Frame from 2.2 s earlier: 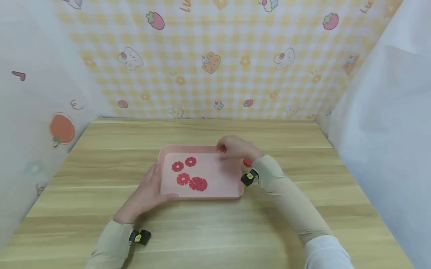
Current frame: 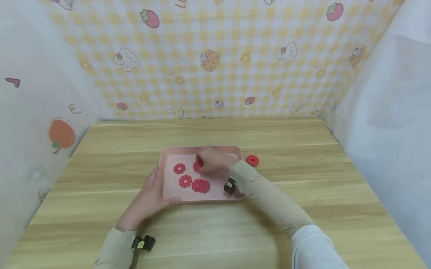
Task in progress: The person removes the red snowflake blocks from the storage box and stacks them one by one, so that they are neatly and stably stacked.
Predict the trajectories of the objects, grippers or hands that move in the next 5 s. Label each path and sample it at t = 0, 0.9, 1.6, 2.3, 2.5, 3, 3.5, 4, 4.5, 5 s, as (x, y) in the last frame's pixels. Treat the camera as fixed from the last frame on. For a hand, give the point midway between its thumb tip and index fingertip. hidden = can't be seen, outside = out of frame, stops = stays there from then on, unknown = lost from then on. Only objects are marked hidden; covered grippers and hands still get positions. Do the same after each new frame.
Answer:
red snowflake block: (198, 165) (230, 152) (253, 157) stops
right hand: (195, 170) (227, 154) (251, 158) (252, 159) (249, 156) (229, 155) (198, 162) (177, 168) (177, 173) (181, 172)

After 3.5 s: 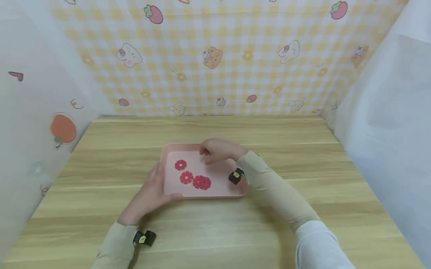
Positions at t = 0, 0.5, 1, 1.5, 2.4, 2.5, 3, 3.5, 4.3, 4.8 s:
red snowflake block: (181, 165) (181, 165) (182, 165) (186, 165) (196, 159) (200, 158) (220, 150) (245, 149) (254, 155) (254, 157)
right hand: (200, 160) (179, 165) (178, 170) (183, 169) (194, 165) (196, 164) (216, 153) (241, 151) (253, 157) (253, 157)

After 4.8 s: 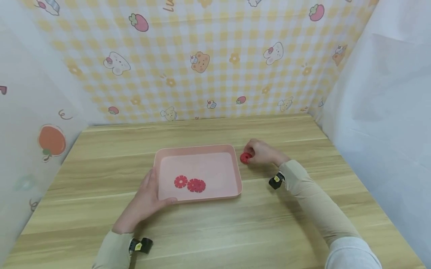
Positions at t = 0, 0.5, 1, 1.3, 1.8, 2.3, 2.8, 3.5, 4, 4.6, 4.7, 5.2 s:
red snowflake block: (199, 186) (199, 186) (199, 186) (199, 186) (199, 185) (202, 183) (211, 175) (236, 158) (247, 156) stops
right hand: (244, 157) (236, 156) (220, 171) (209, 182) (196, 188) (197, 188) (207, 178) (232, 159) (246, 157) (243, 155) (242, 154) (229, 154)

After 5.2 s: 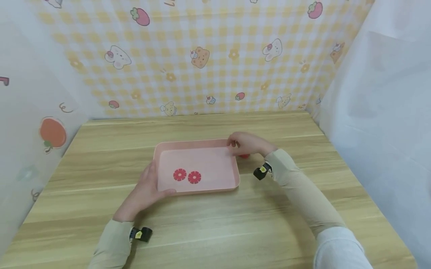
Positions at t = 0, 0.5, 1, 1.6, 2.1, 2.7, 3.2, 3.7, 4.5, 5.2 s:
red snowflake block: (180, 175) (180, 175) (180, 175) (178, 175) (180, 174) (186, 166) (200, 154) (225, 144) (243, 149) (244, 151)
right hand: (227, 149) (201, 153) (183, 167) (175, 183) (176, 181) (183, 171) (196, 158) (220, 147) (241, 150) (241, 150)

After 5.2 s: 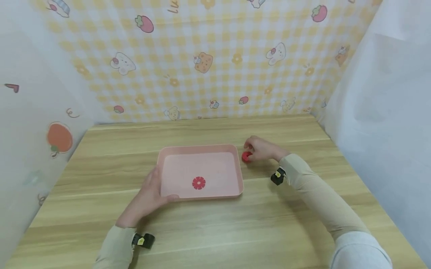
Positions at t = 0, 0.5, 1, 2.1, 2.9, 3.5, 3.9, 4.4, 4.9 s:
red snowflake block: (199, 183) (199, 183) (199, 183) (198, 182) (196, 179) (195, 177) (201, 169) (222, 156) (243, 153)
right hand: (244, 154) (231, 152) (209, 162) (195, 184) (193, 182) (192, 180) (199, 173) (219, 157) (241, 152)

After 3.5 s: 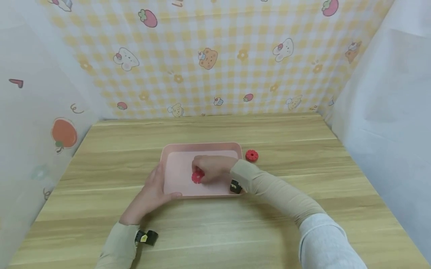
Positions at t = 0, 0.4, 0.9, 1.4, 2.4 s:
red snowflake block: (198, 176) (204, 168) (226, 155) (247, 151) (252, 154)
right hand: (196, 179) (202, 172) (223, 156) (245, 151) (251, 154)

